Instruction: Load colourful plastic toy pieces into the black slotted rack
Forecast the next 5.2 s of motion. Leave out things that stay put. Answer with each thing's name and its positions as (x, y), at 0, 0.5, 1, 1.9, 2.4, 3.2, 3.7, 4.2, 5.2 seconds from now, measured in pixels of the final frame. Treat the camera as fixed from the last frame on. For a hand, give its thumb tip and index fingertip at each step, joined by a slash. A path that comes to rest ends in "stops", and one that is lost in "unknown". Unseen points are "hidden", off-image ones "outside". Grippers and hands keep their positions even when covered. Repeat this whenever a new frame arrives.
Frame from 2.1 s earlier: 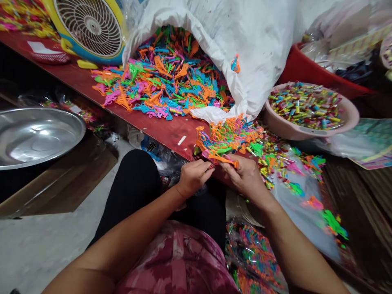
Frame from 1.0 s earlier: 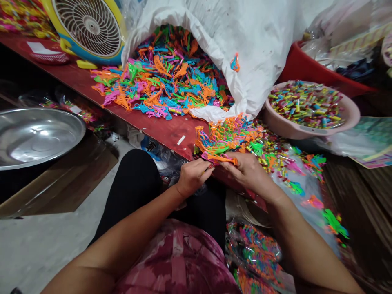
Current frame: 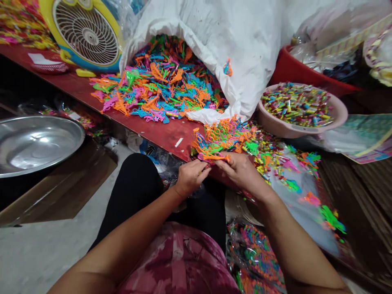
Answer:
green plastic toy piece: hidden hidden hidden hidden hidden hidden (191, 173) (193, 179) (239, 167)
left hand: (209, 168)/(209, 167) (210, 168)/(208, 166) (210, 169)/(209, 168) (210, 166)/(209, 170) (210, 169)/(208, 170) (208, 167)/(207, 169) (202, 176)/(203, 163) (203, 179)/(198, 173) (193, 157)/(187, 144)
right hand: (216, 160)/(215, 166) (216, 160)/(220, 170) (217, 161)/(221, 169) (213, 161)/(215, 167) (214, 161)/(217, 168) (219, 156)/(217, 164) (216, 158)/(215, 164) (212, 186)/(206, 182) (250, 172)/(250, 168)

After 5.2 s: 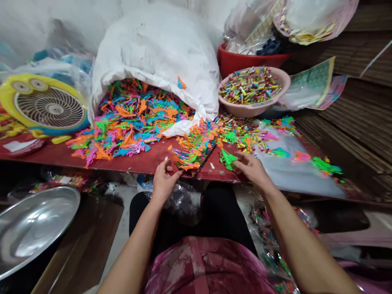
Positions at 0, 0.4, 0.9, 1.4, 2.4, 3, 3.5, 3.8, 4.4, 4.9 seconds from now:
black slotted rack with colourful toy pieces: (197, 149) (200, 147) (204, 141) (206, 136) (206, 133) (215, 141) (215, 141) (218, 140) (220, 140) (214, 144)
green plastic toy piece: (228, 159) (231, 137) stops
pink plastic toy piece: hidden hidden (224, 150) (224, 147) (219, 141) (213, 144) (214, 142) (219, 140) (232, 116) (222, 135)
clear plastic bag: (183, 201) (183, 201) (183, 201) (183, 201) (178, 177) (170, 145) (170, 145) (172, 143) (175, 142) (172, 143)
left hand: (181, 171)/(172, 162) (186, 168)/(184, 169) (216, 172)/(213, 171) (191, 153)/(177, 146) (201, 129)/(195, 116) (224, 132)/(222, 125) (222, 132)/(221, 125) (225, 130)/(221, 126) (225, 130)/(221, 127) (219, 134)/(217, 129)
right hand: (233, 161)/(233, 158) (203, 177)/(206, 163) (220, 156)/(212, 152) (225, 150)/(221, 146) (223, 145)/(217, 141) (218, 147)/(217, 147) (221, 145)/(221, 146) (226, 136)/(223, 136) (244, 105)/(237, 110) (219, 149)/(218, 147)

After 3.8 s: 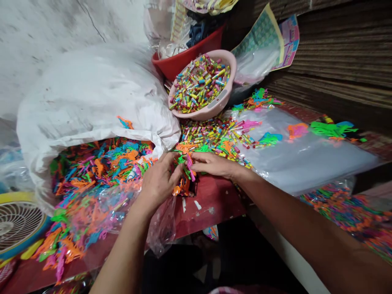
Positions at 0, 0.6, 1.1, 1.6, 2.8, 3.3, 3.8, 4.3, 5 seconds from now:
black slotted rack with colourful toy pieces: (183, 178) (185, 177) (179, 188) (178, 188) (177, 189) (179, 187) (166, 185) (148, 202) (152, 200)
pink plastic toy piece: (190, 167) (190, 134) (194, 156) stops
clear plastic bag: (130, 214) (132, 211) (124, 221) (126, 216) (123, 218) (124, 215) (120, 235) outside outside
left hand: (183, 164)/(180, 156) (183, 164)/(180, 157) (176, 176)/(175, 165) (179, 178)/(178, 171) (178, 175)/(178, 169) (181, 175)/(179, 169) (145, 172)/(143, 161) (175, 233)/(168, 238) (167, 237)/(165, 229)
right hand: (191, 167)/(188, 167) (187, 123)/(185, 132) (193, 182)/(191, 181) (196, 142)/(197, 145) (189, 181)/(189, 181) (192, 149)/(196, 154) (188, 185)/(181, 180) (182, 204)/(175, 197) (181, 207)/(179, 206)

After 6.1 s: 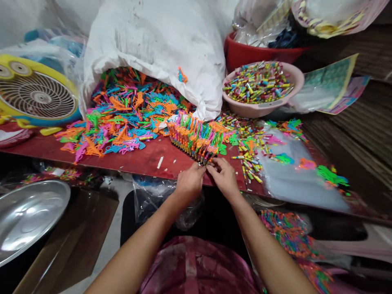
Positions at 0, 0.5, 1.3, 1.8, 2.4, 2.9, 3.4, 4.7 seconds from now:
black slotted rack with colourful toy pieces: (194, 140) (196, 139) (195, 139) (194, 139) (192, 139) (190, 139) (186, 140) (184, 146)
green plastic toy piece: hidden hidden hidden (219, 148) (213, 150) (243, 142) (249, 143) hidden
left hand: (203, 173)/(206, 169) (204, 166)/(204, 166) (204, 165)/(203, 165) (205, 168)/(198, 169) (198, 164)/(191, 168) (198, 164)/(191, 168) (190, 166)/(183, 170) (202, 169)/(205, 164)
right hand: (208, 166)/(207, 163) (213, 160)/(211, 163) (239, 155)/(238, 156) (219, 155)/(215, 154) (213, 153)/(211, 154) (231, 149)/(235, 144) (219, 159)/(219, 158) (209, 161)/(208, 162)

